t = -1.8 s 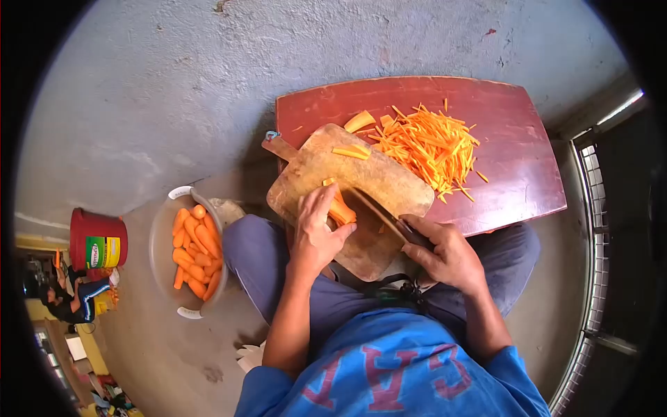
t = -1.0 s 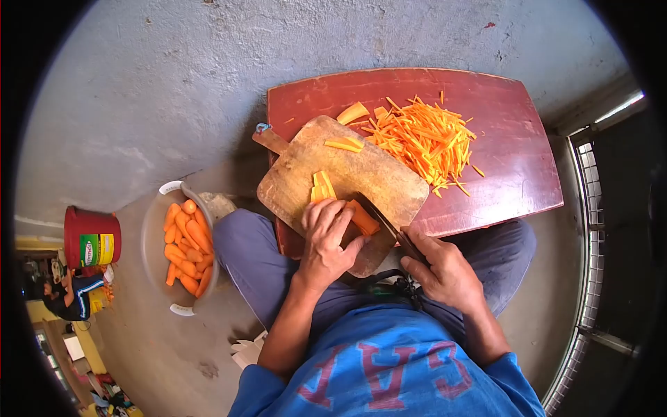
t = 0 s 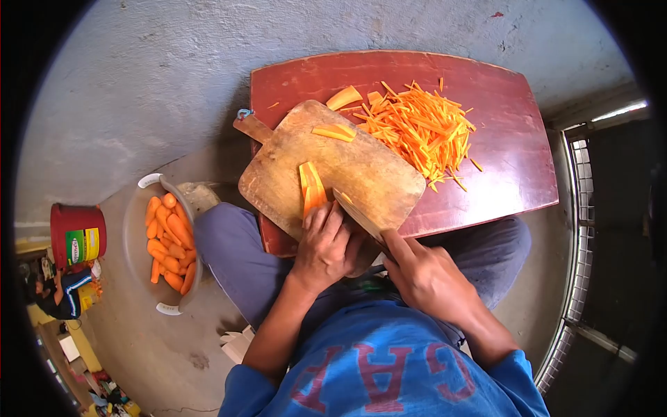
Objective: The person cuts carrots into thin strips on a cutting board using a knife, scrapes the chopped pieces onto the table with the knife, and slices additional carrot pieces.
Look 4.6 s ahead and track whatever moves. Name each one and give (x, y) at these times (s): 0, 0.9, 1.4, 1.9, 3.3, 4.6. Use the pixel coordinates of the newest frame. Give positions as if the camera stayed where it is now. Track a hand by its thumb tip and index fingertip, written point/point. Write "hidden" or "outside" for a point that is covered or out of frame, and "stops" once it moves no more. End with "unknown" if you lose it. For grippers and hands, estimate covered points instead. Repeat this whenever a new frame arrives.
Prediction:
cleaver knife: (361, 218) (363, 224) (361, 225) (355, 219) (361, 235) (363, 236)
right hand: (387, 269)/(388, 237) (389, 273)/(391, 248) (387, 273)/(388, 249) (381, 268)/(382, 240) (385, 283)/(388, 252) (381, 275)/(385, 249)

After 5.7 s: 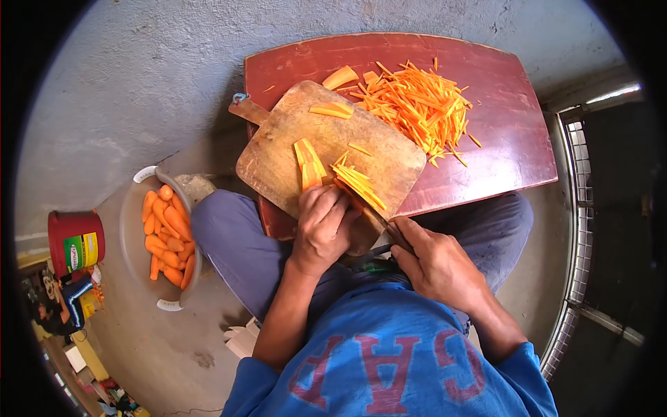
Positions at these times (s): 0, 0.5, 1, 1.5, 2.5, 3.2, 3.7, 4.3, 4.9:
cleaver knife: (370, 212) (370, 211) (364, 205) (361, 210) (373, 221) (380, 203) (382, 168) (438, 125) (442, 130)
stack of carrot slices: (356, 188) (357, 188) (359, 186) (358, 191) (360, 190) (360, 190) (366, 151) hidden hidden
left hand: (352, 211)/(351, 195) (352, 211)/(352, 196) (353, 211)/(352, 200) (351, 211)/(351, 200) (346, 211)/(350, 202) (341, 210)/(349, 199) (327, 196)/(330, 184) (357, 163)/(352, 138) (373, 106)/(368, 80)
right hand: (396, 255)/(395, 224) (395, 255)/(394, 225) (389, 242)/(386, 221) (384, 254)/(385, 227) (395, 264)/(395, 237) (400, 251)/(399, 224) (408, 204)/(404, 189) (451, 161)/(452, 125) (448, 181)/(447, 140)

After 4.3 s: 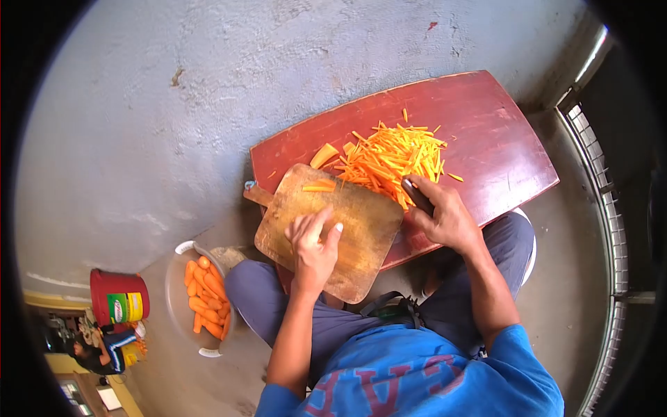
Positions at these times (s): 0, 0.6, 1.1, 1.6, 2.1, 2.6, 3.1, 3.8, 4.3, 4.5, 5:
cleaver knife: (394, 181) (402, 183) (408, 194) (409, 195) (405, 205) (389, 192) (391, 187) (360, 182) (394, 162) (410, 153) (374, 204)
wooden cutting board: (329, 229) (329, 229) (329, 229) (329, 229) (329, 229) (329, 229) (329, 229) (338, 226) (343, 226) (343, 226) (327, 230)
pile of carrot strips: (396, 158) (396, 158) (396, 158) (396, 158) (396, 158) (396, 158) (396, 158) (399, 150) (414, 140) (425, 135) (422, 144)
left hand: (339, 228)/(330, 209) (343, 178)/(338, 155) (381, 172)/(375, 136) (374, 171)/(364, 144) (411, 155)/(408, 147) (366, 137)/(364, 123) (328, 215)/(319, 200) (284, 216)/(267, 203) (288, 216)/(271, 197) (290, 216)/(272, 197) (310, 203)/(297, 187)
right hand: (413, 209)/(407, 177) (415, 227)/(403, 192) (415, 232)/(403, 201) (418, 233)/(406, 204) (409, 241)/(398, 209) (414, 234)/(407, 201) (415, 217)/(410, 187) (390, 198)/(383, 179) (417, 174)/(416, 161) (428, 160)/(430, 149) (398, 212)/(392, 201)

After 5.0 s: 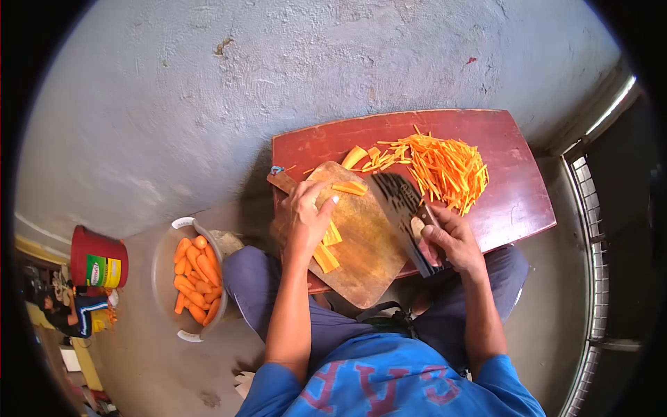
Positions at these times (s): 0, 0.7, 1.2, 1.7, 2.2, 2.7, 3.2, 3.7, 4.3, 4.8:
cleaver knife: (404, 214) (411, 229) (391, 215) (407, 216) (399, 200) (403, 210) (403, 210) (411, 212) (401, 228) (376, 245)
narrow carrot slices: (349, 188) (361, 197) (367, 209) (366, 207) (365, 208) (347, 214) (365, 216) (368, 214) (366, 217) (364, 236)
left hand: (335, 202)/(325, 183) (365, 215)/(362, 202) (363, 219)/(360, 208) (369, 223)/(370, 208) (360, 222)/(357, 205) (332, 216)/(331, 202) (362, 231)/(360, 214) (372, 222)/(362, 208) (368, 227)/(363, 211) (363, 246)/(364, 233)
right hand: (425, 224)/(418, 214) (430, 263)/(428, 229) (405, 244)/(409, 213) (427, 211)/(422, 202) (399, 217)/(396, 203) (361, 230)/(363, 224) (444, 221)/(446, 204) (430, 243)/(435, 215) (421, 248)/(419, 219) (406, 282)/(401, 245)

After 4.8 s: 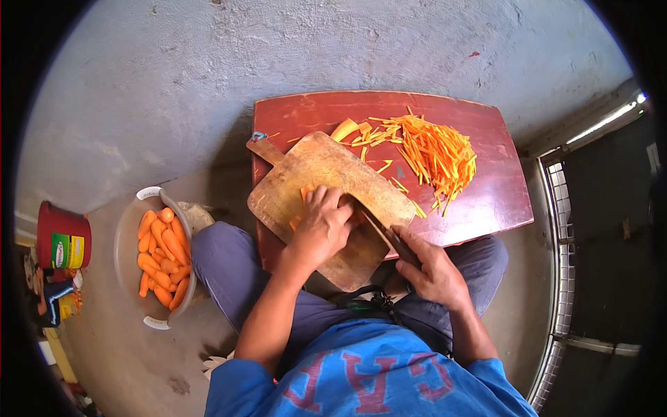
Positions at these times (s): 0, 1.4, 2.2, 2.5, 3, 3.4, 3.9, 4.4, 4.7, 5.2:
cleaver knife: (375, 225) (374, 234) (358, 222) (356, 226) (373, 236) (358, 224) (363, 228) (372, 221) (362, 233) (382, 213)
narrow carrot slices: (354, 214) (355, 222) (349, 223) (350, 224) (349, 222) (351, 222) (352, 223) (353, 222) (356, 222) (414, 172)
wide carrot slices: (306, 194) (306, 194) (306, 194) (306, 194) (306, 194) (306, 194) (306, 194) (306, 194) (306, 194) (350, 203)
left hand: (351, 224)/(353, 211) (347, 244)/(356, 230) (339, 245)/(347, 233) (340, 245)/(344, 238) (342, 241)/(349, 232) (340, 243)/(344, 236) (340, 242)/(346, 235) (341, 233)/(345, 230) (321, 215)/(320, 209) (347, 212)/(344, 182)
right hand: (400, 266)/(396, 226) (390, 286)/(391, 249) (375, 270)/(375, 234) (376, 273)/(376, 236) (387, 272)/(384, 237) (377, 268)/(373, 235) (383, 272)/(378, 237) (389, 262)/(388, 231) (387, 273)/(382, 243) (404, 245)/(402, 217)

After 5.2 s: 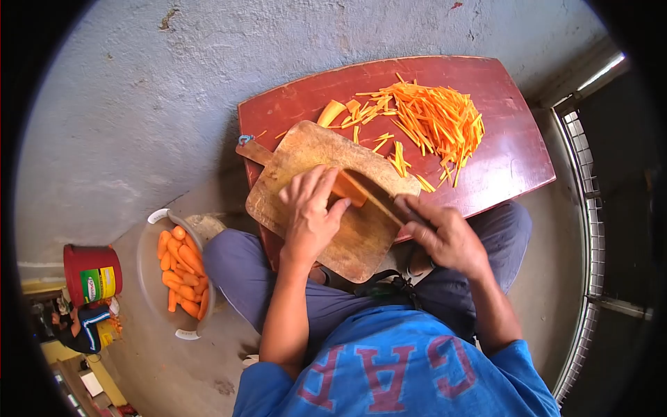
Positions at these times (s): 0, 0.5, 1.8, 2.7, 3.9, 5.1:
cleaver knife: (375, 198) (385, 201) (350, 213) (356, 216) (346, 211) (350, 219)
wide carrot slices: (348, 189) (348, 192) (344, 211) (345, 206) (347, 208) (348, 211)
left hand: (344, 200)/(334, 169) (347, 208)/(339, 189) (353, 231)/(344, 209) (351, 229)/(345, 208) (338, 229)/(342, 213) (327, 232)/(333, 218)
right hand: (407, 229)/(403, 197) (408, 247)/(406, 214) (379, 265)/(375, 226) (385, 264)/(381, 225) (377, 258)/(369, 220) (379, 263)/(368, 226)

